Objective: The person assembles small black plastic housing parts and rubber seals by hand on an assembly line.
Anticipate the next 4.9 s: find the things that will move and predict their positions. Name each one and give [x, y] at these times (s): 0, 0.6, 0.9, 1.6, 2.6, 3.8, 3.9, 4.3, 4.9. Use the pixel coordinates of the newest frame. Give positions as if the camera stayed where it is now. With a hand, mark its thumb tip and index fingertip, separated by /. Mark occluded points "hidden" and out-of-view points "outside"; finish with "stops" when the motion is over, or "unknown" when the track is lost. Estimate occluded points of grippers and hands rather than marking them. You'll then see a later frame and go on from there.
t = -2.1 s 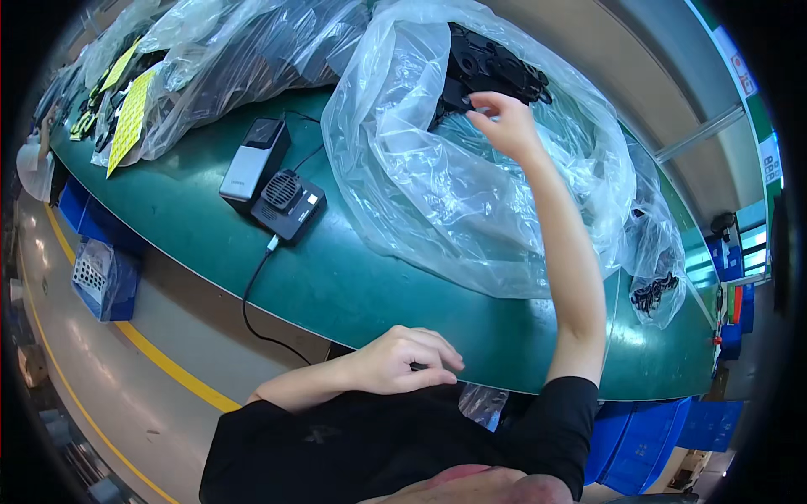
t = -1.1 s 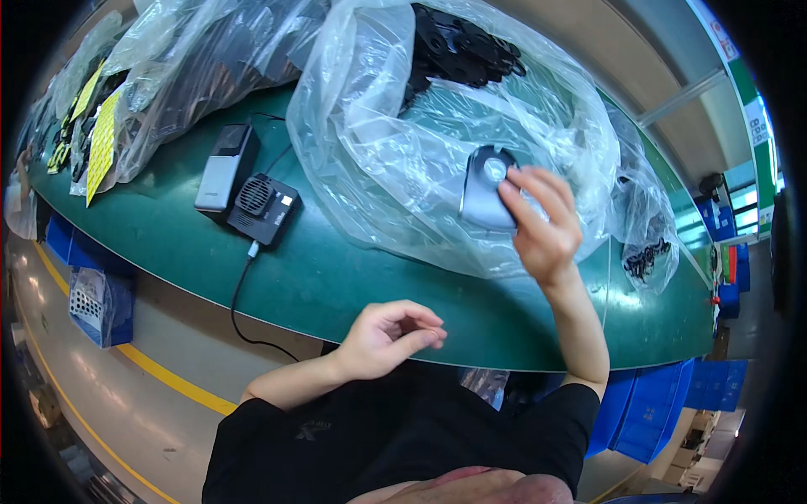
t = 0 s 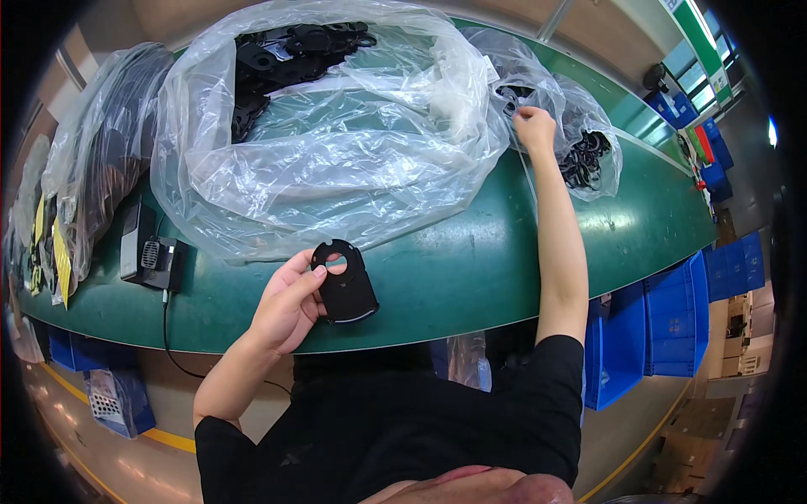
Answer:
black plastic housing plate with round hole: [344, 282] [350, 284] [374, 283] [374, 288] [375, 281] [377, 292] [387, 290] [384, 282] [371, 281]
flat black plastic ring: [514, 108] [501, 130] [422, 239] [374, 265] [372, 263] hidden hidden [383, 259] [371, 262]
left hand: [321, 266]/[335, 252] [327, 271]/[349, 258] [357, 269]/[379, 252] [368, 276]/[382, 252] [363, 265]/[376, 257] [376, 272]/[391, 263] [383, 269]/[398, 258] [376, 261]/[394, 255] [363, 260]/[380, 257]
right hand: [515, 112]/[519, 107] [516, 131]/[506, 133] [444, 229]/[432, 232] [393, 261]/[390, 243] [581, 149]/[585, 151] [595, 152]/[599, 152] [594, 162]/[596, 158] [473, 242]/[464, 235] [434, 269]/[444, 230]

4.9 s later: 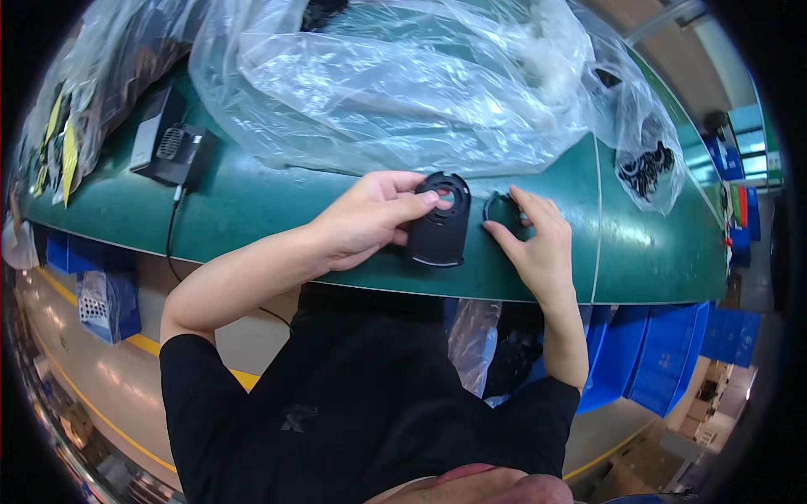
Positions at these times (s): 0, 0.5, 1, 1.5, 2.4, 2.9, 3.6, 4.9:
black plastic housing plate with round hole: [440, 220] [443, 224] [452, 225] [450, 225] [440, 247] [441, 248] [435, 250] [442, 222]
thin black retaining ring: [504, 214] [497, 213] [462, 206] [457, 205] [452, 226] [452, 228] [447, 230] [448, 200]
left hand: [439, 195]/[453, 197] [440, 202]/[454, 199] [441, 208]/[461, 200] [441, 209]/[462, 203] [440, 221]/[444, 236] [438, 222]/[448, 223] [433, 218]/[438, 210] [441, 208]/[451, 200]
right hand: [497, 227]/[518, 191] [495, 231]/[506, 194] [455, 226]/[486, 180] [452, 224]/[479, 180] [457, 211]/[453, 200] [456, 212]/[451, 204] [451, 211]/[449, 205] [457, 223]/[468, 171]

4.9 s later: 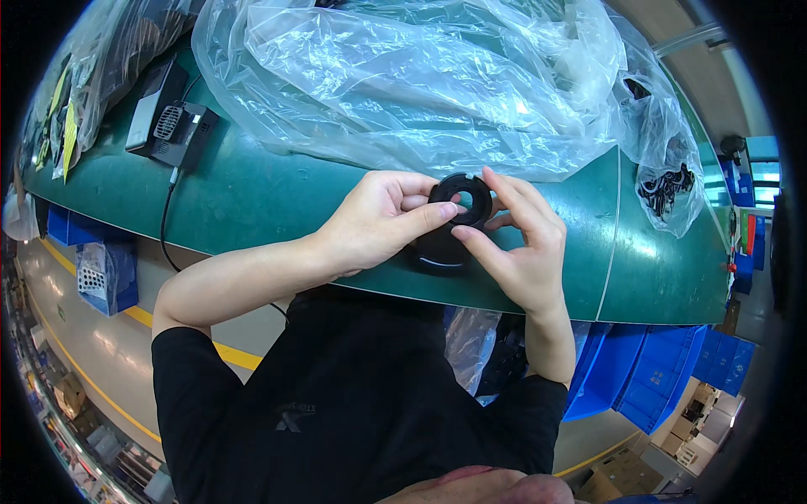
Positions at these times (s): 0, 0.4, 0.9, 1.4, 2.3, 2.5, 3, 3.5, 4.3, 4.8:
black plastic housing plate with round hole: [451, 224] [450, 219] [455, 225] [458, 219] [454, 224] [453, 224] [452, 230] [438, 241] [451, 257] [459, 256]
thin black retaining ring: [460, 202] [458, 199] [461, 204] [463, 203] [458, 211] [457, 211] [454, 213] [437, 218] hidden hidden
left hand: [451, 209]/[463, 200] [447, 211]/[464, 196] [450, 218]/[464, 199] [450, 226]/[466, 200] [446, 231]/[462, 205] [444, 232]/[459, 204] [447, 246]/[466, 188] [445, 220]/[456, 209] [449, 209]/[467, 208] [455, 218]/[471, 227]
right hand: [468, 226]/[485, 171] [460, 222]/[483, 176] [478, 221]/[492, 192] [478, 228]/[492, 216] [474, 228]/[498, 202] [468, 230]/[487, 192] [484, 215]/[493, 203] [466, 226]/[473, 206] [472, 220]/[474, 205] [484, 216]/[472, 216]

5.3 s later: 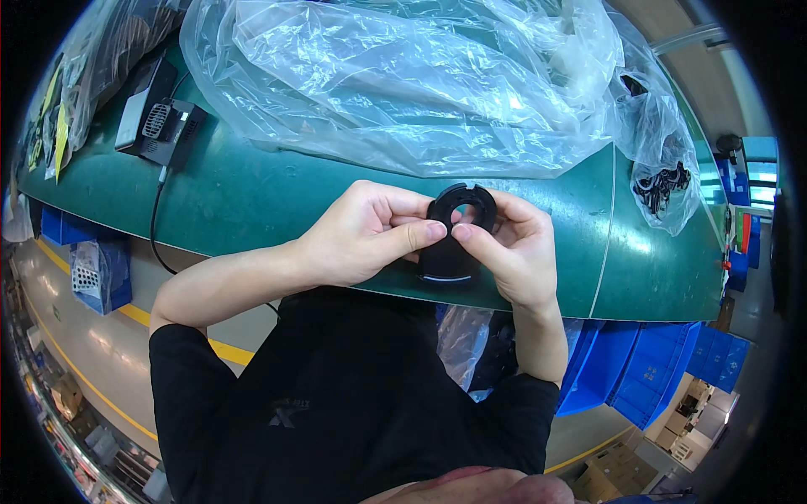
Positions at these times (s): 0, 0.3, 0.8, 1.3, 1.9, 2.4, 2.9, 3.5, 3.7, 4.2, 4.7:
black plastic housing plate with round hole: [455, 236] [456, 232] [455, 232] [457, 232] [445, 256] [444, 240] [452, 260] [498, 362] [503, 351] hidden hidden
left hand: [441, 226]/[458, 226] [442, 227]/[458, 221] [442, 232]/[465, 203] [443, 230]/[465, 206] [440, 213]/[451, 224] [436, 204]/[450, 211] [442, 230]/[455, 233] [412, 230]/[428, 219] [412, 235]/[427, 216] [404, 223]/[416, 202] [433, 263]/[447, 251]
right hand: [460, 230]/[462, 192] [464, 222]/[471, 183] [464, 220]/[472, 184] [467, 212]/[478, 179] [457, 241]/[453, 214] [470, 234]/[466, 207] [461, 268]/[467, 234] [496, 357]/[498, 343] [508, 355]/[509, 351] [477, 367]/[475, 367] [581, 339]/[582, 322]

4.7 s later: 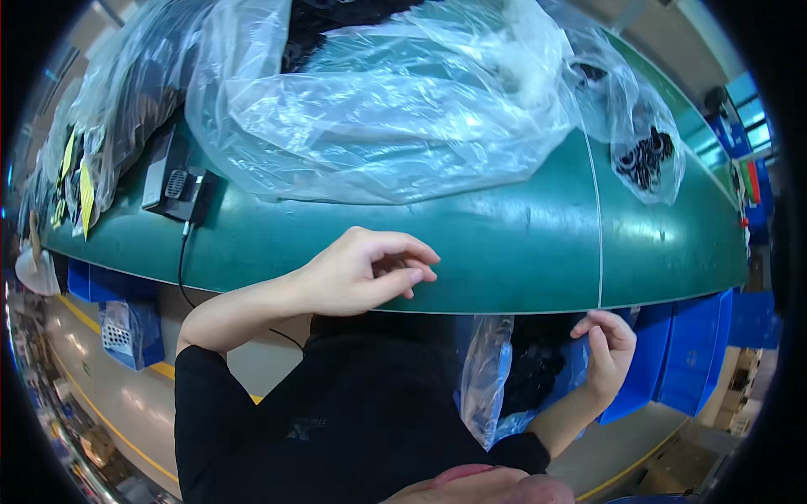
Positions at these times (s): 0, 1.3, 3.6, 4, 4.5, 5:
black plastic housing plate with round hole: hidden hidden [408, 221] [437, 201] [445, 209] [438, 220]
flat black plastic ring: hidden hidden [585, 82] [465, 176] [446, 187] [437, 198]
left hand: [418, 270]/[432, 260] [414, 262]/[422, 251] [394, 193]/[405, 193] [421, 175]/[438, 166] [442, 192]/[452, 179] [434, 197]/[447, 189]
right hand: [591, 326]/[589, 310] [443, 6]/[452, 6] [592, 84]/[586, 87] [487, 174]/[474, 176] [464, 181]/[467, 172] [455, 194]/[449, 192]

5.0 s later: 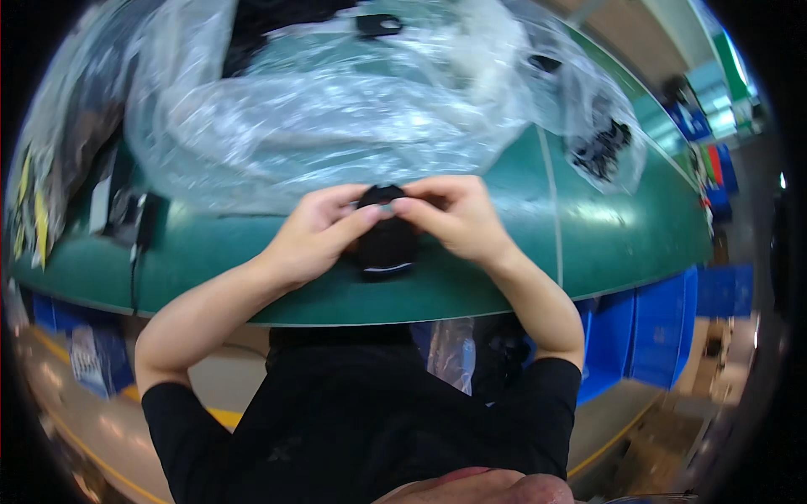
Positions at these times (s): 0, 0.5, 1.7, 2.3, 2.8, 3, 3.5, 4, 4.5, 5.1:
black plastic housing plate with round hole: [385, 232] [381, 237] [381, 233] [379, 230] [385, 230] [390, 232] [392, 235] [389, 240] [387, 245] [389, 264]
flat black plastic ring: [383, 208] [381, 216] [381, 212] [378, 207] [384, 207] [388, 212] [395, 215] [393, 219] [391, 224] hidden
thin black retaining ring: hidden hidden [538, 170] [441, 240] [447, 223] [431, 220] [396, 214] [395, 219] [394, 223] [397, 240]
left hand: [379, 208]/[394, 198] [370, 208]/[383, 209] [371, 204]/[387, 203] [368, 202]/[379, 199] [372, 209]/[387, 197] [374, 214]/[392, 200] [377, 221]/[398, 201] [385, 229]/[404, 206] [383, 226]/[402, 210] [383, 242]/[399, 228]
right hand: [402, 203]/[395, 200] [606, 136]/[606, 143] [558, 171]/[557, 159] [448, 251]/[454, 209] [442, 242]/[456, 192] [426, 238]/[444, 185] [397, 235]/[413, 186] [402, 241]/[407, 197] [396, 244]/[400, 198] [405, 226]/[402, 211]

